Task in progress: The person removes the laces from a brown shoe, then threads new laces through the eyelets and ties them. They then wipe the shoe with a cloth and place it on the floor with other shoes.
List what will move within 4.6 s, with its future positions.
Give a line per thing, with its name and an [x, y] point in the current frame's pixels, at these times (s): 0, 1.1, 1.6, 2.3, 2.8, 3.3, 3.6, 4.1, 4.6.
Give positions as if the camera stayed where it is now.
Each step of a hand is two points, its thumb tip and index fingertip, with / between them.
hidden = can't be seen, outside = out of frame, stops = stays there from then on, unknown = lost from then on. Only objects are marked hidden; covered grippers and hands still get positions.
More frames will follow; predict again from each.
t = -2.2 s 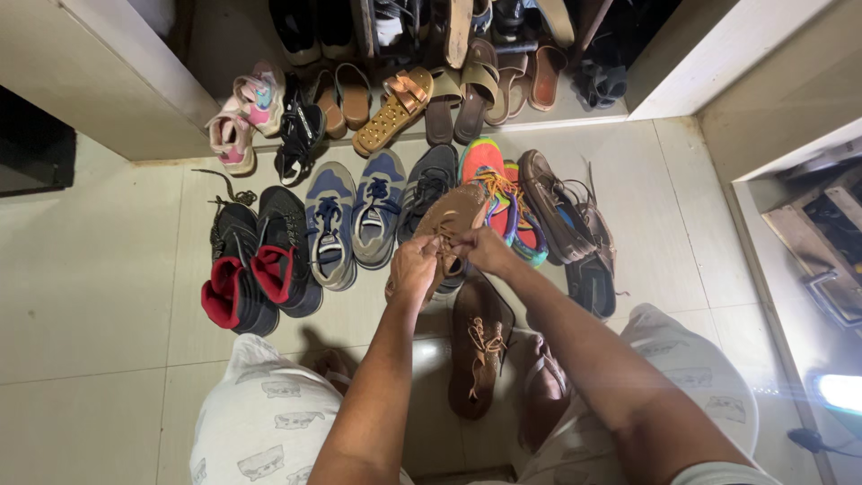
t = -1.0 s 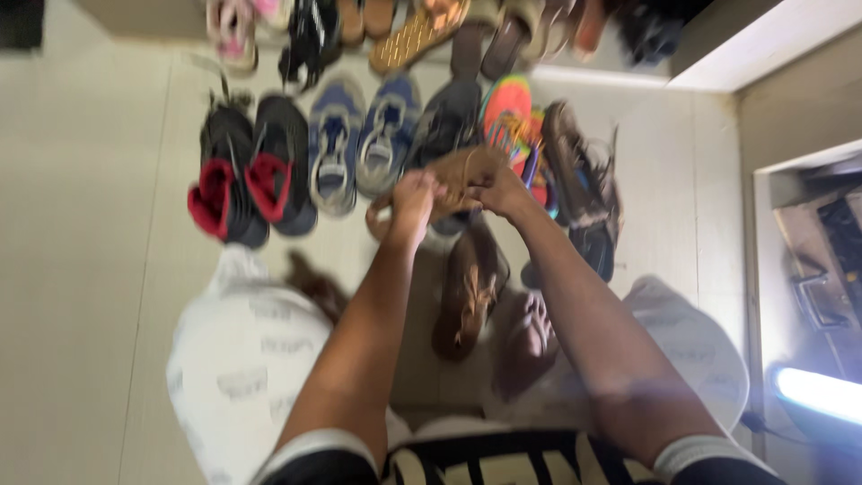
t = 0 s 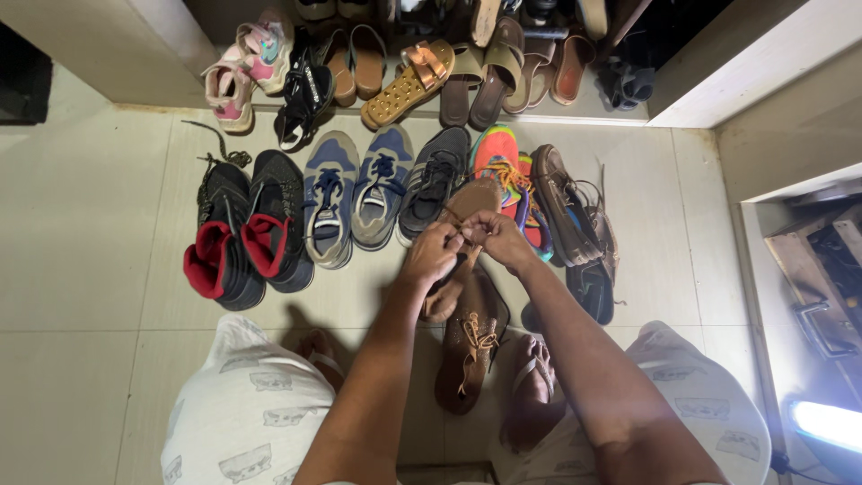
brown shoelace: [466, 232] [465, 234] [463, 234] [470, 230] [480, 225] [478, 219] [470, 226] stops
left hand: [460, 236]/[454, 235] [408, 201]/[386, 217] [461, 261]/[441, 247] [451, 260]/[439, 242] [448, 261]/[457, 225] [436, 254]/[449, 222] [447, 257]/[456, 234] [464, 254]/[455, 237] [429, 262]/[439, 242]
right hand: [464, 233]/[464, 231] [517, 207]/[520, 189] [472, 251]/[470, 248] [475, 244]/[479, 242] [481, 203]/[494, 213] [578, 131]/[586, 144] [540, 161]/[553, 145] [460, 243]/[465, 237] [514, 177]/[517, 198]

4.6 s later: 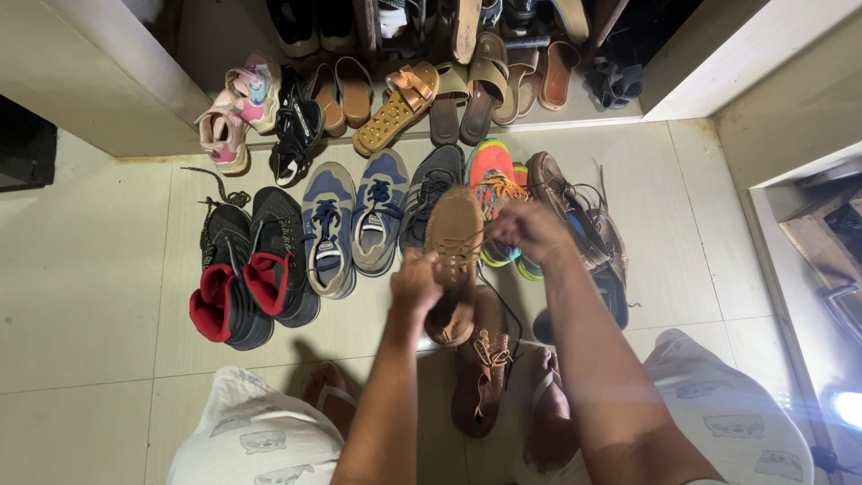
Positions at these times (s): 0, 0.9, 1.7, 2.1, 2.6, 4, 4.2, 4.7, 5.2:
brown shoelace: [459, 252] [465, 241] [468, 240] [439, 242] [451, 249] stops
left hand: [428, 290]/[437, 269] [403, 218]/[404, 225] [473, 255]/[470, 260] [362, 191]/[365, 196] [443, 246]/[443, 235] [445, 253]/[447, 249] [439, 250]/[442, 247] [450, 259]/[453, 256] [461, 248]/[459, 253]
right hand: [503, 199]/[508, 219] [544, 177]/[550, 184] [479, 250]/[473, 234] [466, 265]/[470, 241] [470, 266]/[470, 249] [478, 257]/[480, 253] [480, 253]/[480, 243] [468, 260]/[464, 246] [457, 256]/[460, 247]

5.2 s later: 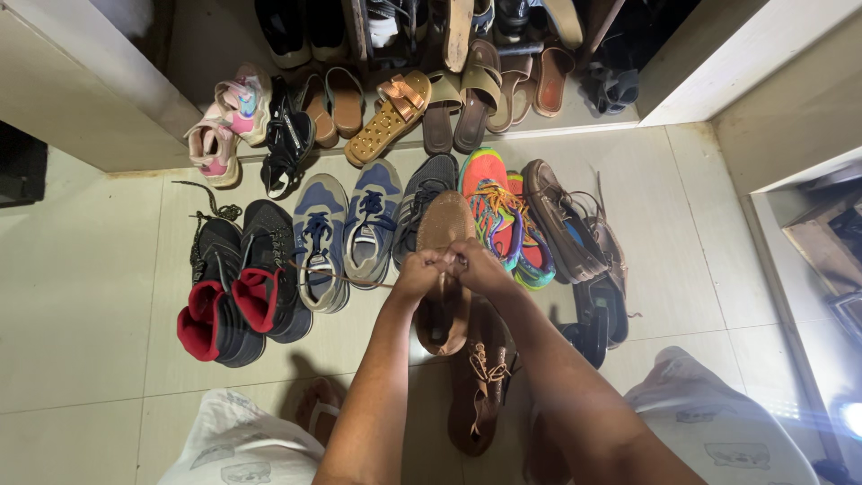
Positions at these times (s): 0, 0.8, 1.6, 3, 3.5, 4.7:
brown shoelace: [446, 261] [436, 253] [426, 245] [436, 249] [434, 256] [437, 271]
left hand: [450, 259]/[448, 264] [426, 246]/[411, 263] [393, 230]/[393, 243] [450, 267]/[423, 245] [419, 274]/[413, 253] [419, 277]/[424, 261]
right hand: [445, 268]/[448, 259] [457, 260]/[455, 252] [461, 257]/[460, 248] [445, 206]/[441, 225] [443, 264]/[460, 265] [444, 273]/[443, 259]

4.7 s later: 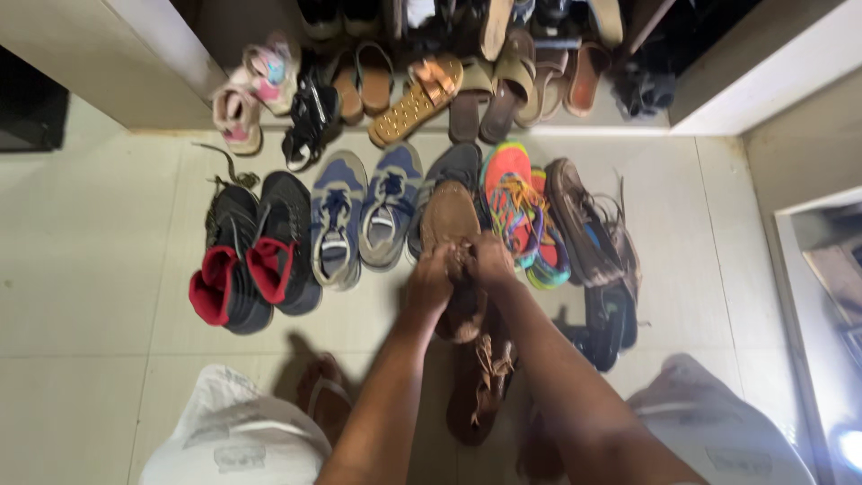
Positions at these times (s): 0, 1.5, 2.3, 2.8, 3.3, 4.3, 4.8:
brown leather shoe: [454, 259] [447, 256] [450, 253] [436, 255] [440, 235] [430, 250] [458, 238]
brown shoelace: [458, 253] [451, 250] [456, 259] [463, 259] [478, 239] [429, 240] [442, 214]
left hand: [440, 258]/[446, 242] [441, 249]/[440, 253] [431, 242]/[439, 249] [425, 251]/[428, 255] [444, 244]/[452, 248] [421, 208]/[422, 210] [339, 189]/[337, 198]
right hand: [465, 257]/[465, 242] [463, 257]/[463, 250] [463, 252]/[462, 256] [510, 206]/[510, 216] [521, 176]/[527, 194] [459, 276]/[464, 238] [463, 241]/[471, 225]

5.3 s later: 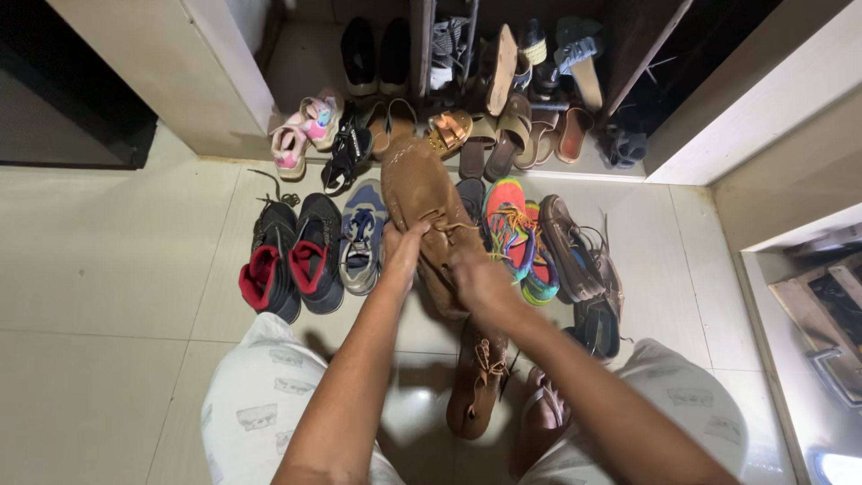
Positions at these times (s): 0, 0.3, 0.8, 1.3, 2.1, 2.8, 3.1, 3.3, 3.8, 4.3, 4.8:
brown leather shoe: [428, 222] [458, 235] [464, 298] [461, 269] [462, 225] [445, 208] [460, 210] [457, 211] [427, 193] [390, 198] [456, 219]
brown shoelace: [442, 226] [457, 235] [464, 261] [471, 286] [466, 220] [457, 213] [473, 211] [470, 212] [459, 202] [449, 216] [472, 228]
left hand: [426, 227]/[417, 215] [451, 233]/[434, 218] [469, 271]/[465, 284] [454, 229]/[464, 254] [438, 214]/[445, 214] [450, 211]/[445, 207] [467, 220]/[449, 225] [458, 219]/[432, 226] [417, 202]/[415, 197] [398, 197]/[399, 197] [466, 241]/[467, 233]
right hand: [453, 271]/[453, 266] [464, 283]/[459, 236] [473, 262]/[475, 249] [458, 253]/[457, 239] [468, 226]/[480, 222] [485, 240]/[480, 243] [481, 213]/[487, 208] [491, 206]/[492, 213] [531, 217]/[538, 218] [641, 194]/[649, 201] [475, 228]/[484, 230]

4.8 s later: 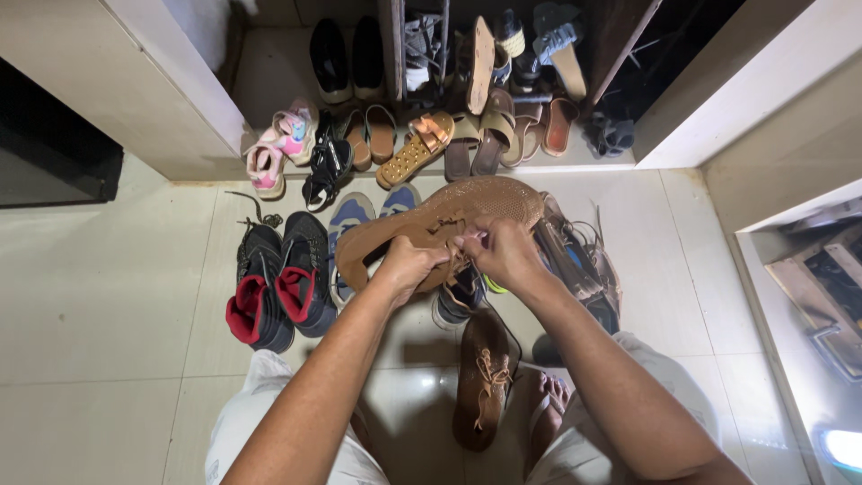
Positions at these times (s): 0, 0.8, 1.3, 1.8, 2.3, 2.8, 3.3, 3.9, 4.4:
brown leather shoe: [438, 232] [426, 243] [425, 256] [413, 248] [387, 249] [391, 256] [424, 267] [428, 273] [443, 271]
brown shoelace: [455, 240] [446, 253] [445, 258] [434, 250] [514, 210] [493, 220] [442, 258] [511, 231] [518, 239]
left hand: [450, 253]/[451, 244] [439, 262]/[441, 252] [429, 267]/[429, 256] [405, 256]/[410, 242] [379, 257]/[381, 250] [384, 262]/[378, 253] [424, 272]/[411, 257] [421, 281]/[414, 263] [435, 277]/[423, 257]
right hand: [459, 240]/[468, 241] [463, 245]/[461, 247] [489, 217]/[494, 220] [542, 196]/[540, 213] [728, 135]/[722, 154] [700, 184]/[685, 186] [452, 253]/[452, 237] [558, 171]/[554, 176] [561, 197]/[570, 179]

